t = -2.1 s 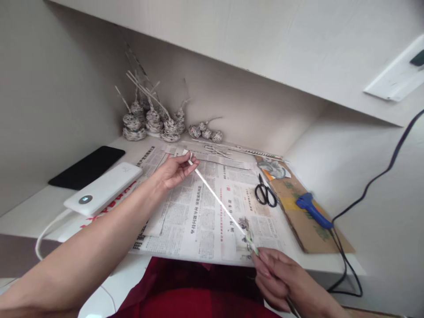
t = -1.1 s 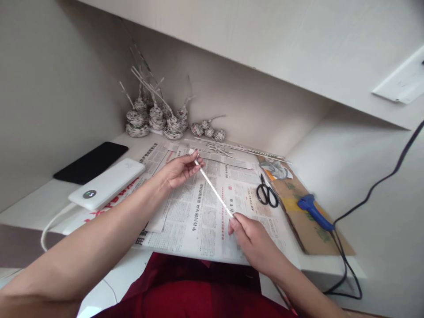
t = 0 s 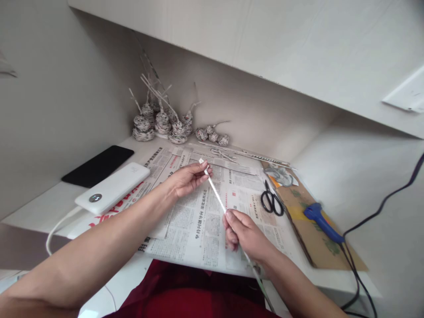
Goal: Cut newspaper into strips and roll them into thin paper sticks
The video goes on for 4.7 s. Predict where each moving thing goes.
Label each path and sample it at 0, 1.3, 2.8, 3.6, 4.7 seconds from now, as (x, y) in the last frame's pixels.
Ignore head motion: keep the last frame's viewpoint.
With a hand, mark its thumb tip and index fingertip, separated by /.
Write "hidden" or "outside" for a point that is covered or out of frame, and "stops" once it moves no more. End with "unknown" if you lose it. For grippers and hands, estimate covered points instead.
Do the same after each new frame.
thin rolled paper stick: (232, 226) (238, 240) (221, 197) (235, 236) (237, 235)
left hand: (207, 165)/(208, 166) (212, 173)/(214, 173) (214, 175)/(215, 174) (214, 176)/(216, 173) (217, 181)/(218, 174)
right hand: (229, 212)/(229, 227) (224, 202)/(222, 216) (218, 201)/(222, 210) (222, 195)/(221, 209) (222, 198)/(224, 213)

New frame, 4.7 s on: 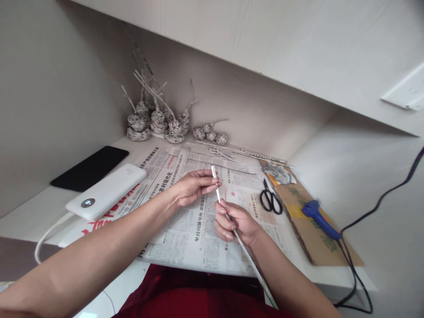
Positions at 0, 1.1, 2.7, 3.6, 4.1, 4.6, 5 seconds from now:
thin rolled paper stick: (237, 237) (230, 230) (235, 234) stops
blue hot glue gun: (319, 216) (319, 216) (307, 203) (239, 196) (238, 198) stops
right hand: (222, 199)/(224, 214) (218, 174)/(219, 178) (304, 215)/(300, 212) (245, 214)/(241, 204) stops

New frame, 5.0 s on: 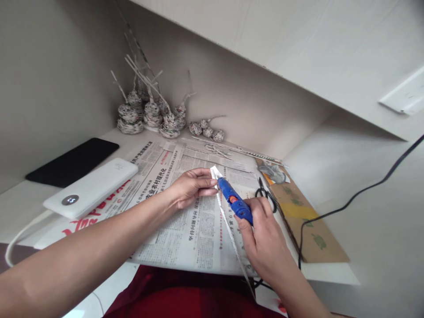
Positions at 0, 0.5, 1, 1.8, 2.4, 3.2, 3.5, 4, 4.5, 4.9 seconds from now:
thin rolled paper stick: (229, 231) (230, 231) (230, 232) (232, 235) (232, 233) (237, 236) (225, 206) (237, 236) (234, 237) (232, 236)
blue hot glue gun: (236, 201) (235, 202) (258, 203) (308, 217) (292, 208) (300, 212) stops
right hand: (242, 216)/(239, 205) (241, 216)/(238, 207) (261, 215)/(262, 204) (308, 225)/(314, 214) (282, 207)/(285, 202) (223, 203)/(217, 214) (220, 208)/(224, 219) (223, 203)/(218, 218) (221, 203)/(215, 220) (221, 199)/(216, 214)

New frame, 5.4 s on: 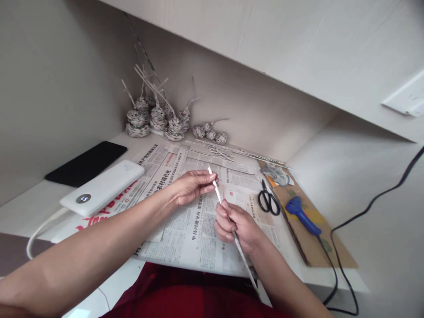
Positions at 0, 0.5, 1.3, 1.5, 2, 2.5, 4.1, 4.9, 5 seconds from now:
thin rolled paper stick: (236, 238) (236, 236) (237, 234) (236, 234) (237, 236) (234, 233) (260, 189) (254, 160) (254, 160)
left hand: (215, 178)/(216, 177) (214, 175)/(215, 175) (215, 179)/(217, 177) (216, 180)/(218, 179) (214, 176)/(215, 174) (208, 171)/(212, 169) (202, 158)/(200, 158) (205, 161)/(202, 173) (205, 161)/(202, 172)
right hand: (224, 200)/(223, 217) (224, 198)/(222, 214) (225, 195)/(223, 212) (226, 193)/(220, 207) (226, 202)/(223, 216) (227, 205)/(222, 221) (270, 178)/(269, 181) (250, 162)/(247, 173) (259, 165)/(255, 171)

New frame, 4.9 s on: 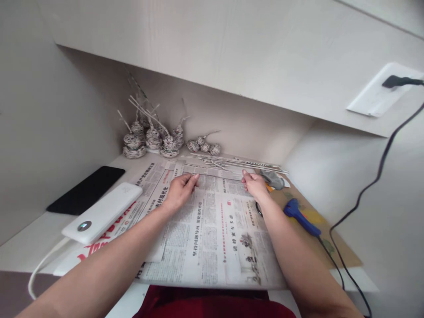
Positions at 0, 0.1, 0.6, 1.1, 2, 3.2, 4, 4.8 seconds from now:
crumpled grey cloth: (274, 179) (274, 179) (284, 182) (225, 187) (208, 191) (268, 180) (271, 182) (271, 182)
flat newspaper strip: (159, 235) (159, 235) (159, 235) (159, 235) (159, 235) (159, 235) (166, 217) (209, 212)
left hand: (199, 175)/(197, 187) (198, 175)/(197, 186) (201, 178)/(200, 186) (221, 199)/(221, 197) (209, 195)/(205, 198) (178, 177)/(177, 173) (177, 178)/(175, 179) (211, 191)/(215, 191)
right hand: (243, 170)/(241, 181) (252, 172)/(250, 178) (270, 181)/(270, 177) (223, 172)/(220, 182) (213, 196)/(201, 183) (266, 171)/(272, 169) (211, 191)/(208, 194) (229, 177)/(229, 182)

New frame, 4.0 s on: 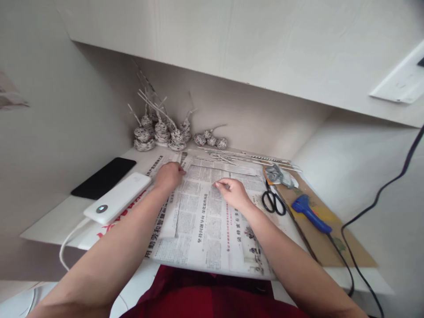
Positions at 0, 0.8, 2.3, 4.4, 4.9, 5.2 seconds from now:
flat newspaper strip: (173, 205) (213, 202) (238, 287) (202, 237) (194, 239) (193, 243)
left hand: (184, 171)/(183, 172) (216, 183)/(220, 183) (167, 163)/(171, 151) (142, 307)/(176, 289) unknown
right hand: (216, 184)/(214, 186) (235, 171)/(235, 175) (253, 182)/(244, 199) (234, 178)/(228, 177) (240, 173)/(233, 177) (230, 184)/(226, 177)

